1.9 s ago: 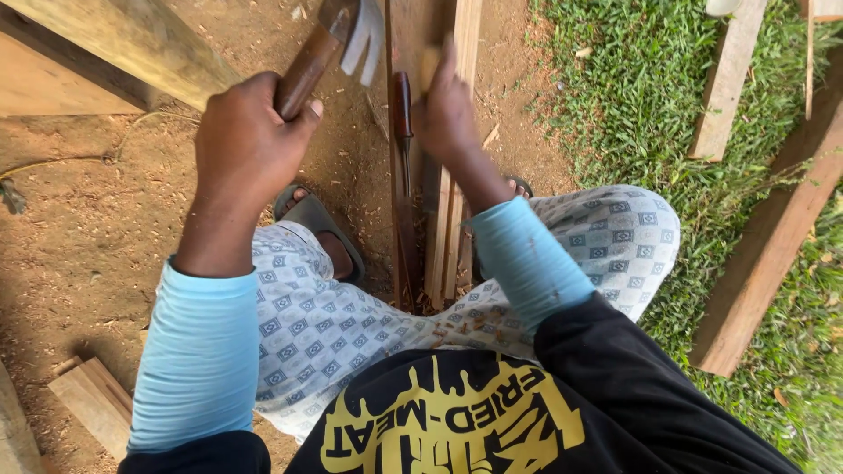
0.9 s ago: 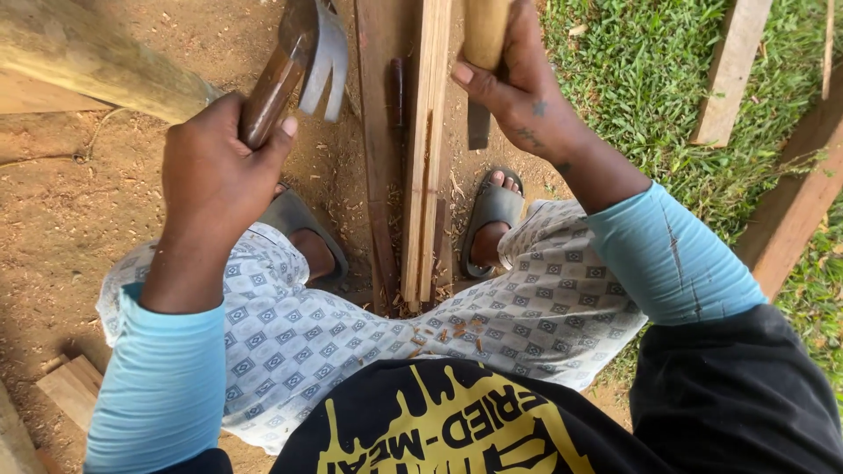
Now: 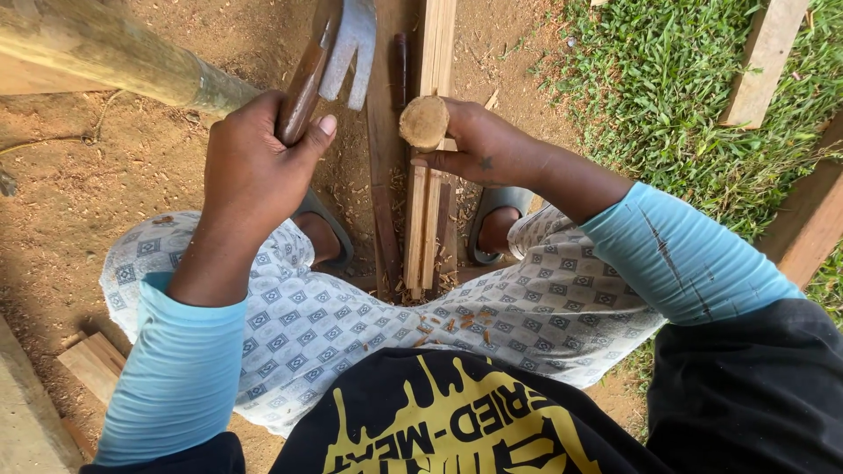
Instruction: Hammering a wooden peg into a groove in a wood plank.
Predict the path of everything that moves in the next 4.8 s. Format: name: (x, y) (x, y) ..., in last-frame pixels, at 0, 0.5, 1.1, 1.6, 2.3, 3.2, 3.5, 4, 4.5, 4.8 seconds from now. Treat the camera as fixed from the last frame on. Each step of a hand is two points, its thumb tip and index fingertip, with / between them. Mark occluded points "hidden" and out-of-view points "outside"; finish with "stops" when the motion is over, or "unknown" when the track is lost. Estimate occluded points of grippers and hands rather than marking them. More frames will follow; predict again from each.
claw hammer with wooden handle: (303, 95) (304, 95) (312, 104) (372, 144) (381, 131) (380, 124) (368, 133) (370, 135) (377, 128) (378, 127)
chisel with round light wooden handle: (425, 128) (441, 127) (447, 132) (454, 144) (457, 146) (459, 143) (457, 148) (454, 147) (438, 136) (443, 138)
left hand: (334, 122)/(308, 135) (333, 124)/(308, 137) (341, 130)/(316, 140) (376, 156)/(357, 150) (380, 146)/(363, 141) (381, 137)/(366, 125) (374, 144)/(361, 130) stops
right hand: (418, 167)/(407, 130) (431, 165)/(422, 139) (432, 165)/(421, 141) (446, 170)/(433, 148) (447, 170)/(432, 149) (449, 168)/(434, 147) (451, 176)/(433, 153) (451, 167)/(434, 145) (427, 168)/(422, 147) (432, 173)/(427, 156)

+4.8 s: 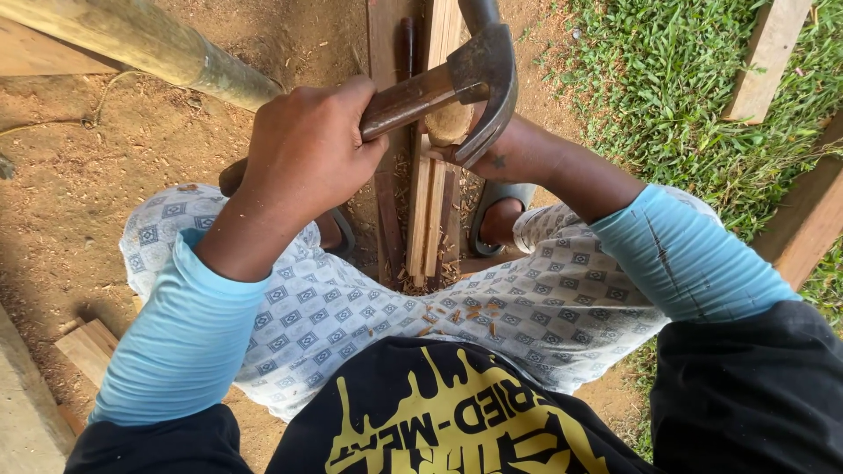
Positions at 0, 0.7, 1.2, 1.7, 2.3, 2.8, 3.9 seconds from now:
claw hammer with wooden handle: (382, 113) (374, 137) (373, 137) (368, 131) (357, 116) (360, 120) (364, 130)
chisel with round light wooden handle: (447, 126) (457, 142) (459, 143) (448, 134) (425, 115) (432, 113) (438, 120)
left hand: (380, 130)/(364, 118) (376, 153)/(362, 138) (369, 154)/(354, 136) (368, 140)/(355, 140) (359, 135)/(351, 119) (364, 138)/(358, 119) (367, 146)/(355, 139)
right hand: (435, 163)/(430, 145) (447, 167)/(428, 137) (448, 161)/(432, 139) (437, 167)/(433, 153) (427, 150)/(417, 127) (438, 141)/(428, 122) (434, 133)/(432, 112)

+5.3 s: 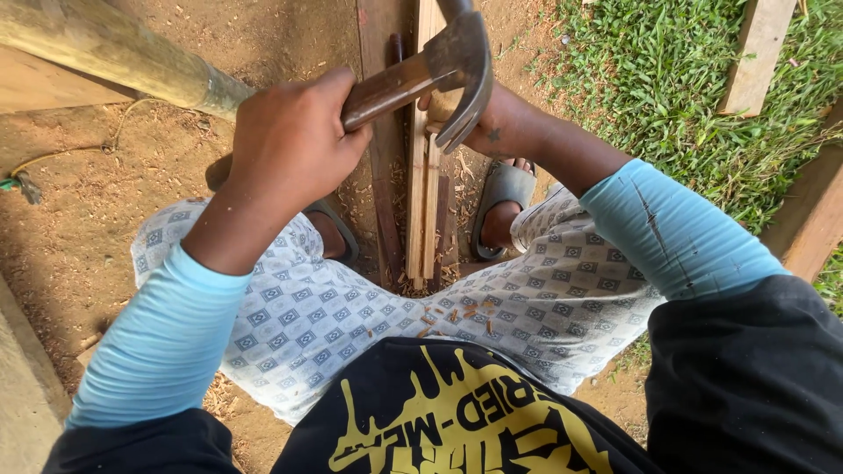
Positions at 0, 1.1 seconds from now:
claw hammer with wooden handle: (364, 104) (373, 81)
left hand: (361, 119)/(345, 117) (369, 99)/(354, 90)

